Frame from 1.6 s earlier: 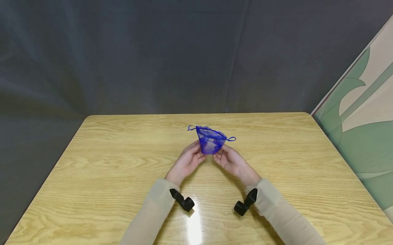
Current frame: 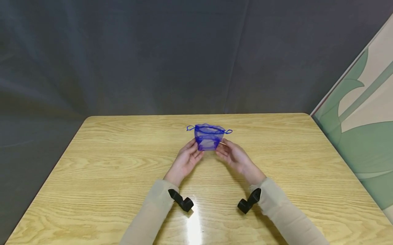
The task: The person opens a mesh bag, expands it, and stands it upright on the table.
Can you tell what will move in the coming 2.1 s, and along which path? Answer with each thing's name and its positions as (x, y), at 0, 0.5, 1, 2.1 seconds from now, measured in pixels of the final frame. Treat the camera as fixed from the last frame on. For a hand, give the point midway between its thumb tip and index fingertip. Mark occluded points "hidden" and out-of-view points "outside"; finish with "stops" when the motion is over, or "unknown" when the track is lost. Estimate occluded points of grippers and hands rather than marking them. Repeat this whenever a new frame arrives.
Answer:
right hand: (226, 140) (231, 132) (225, 135) (229, 135)

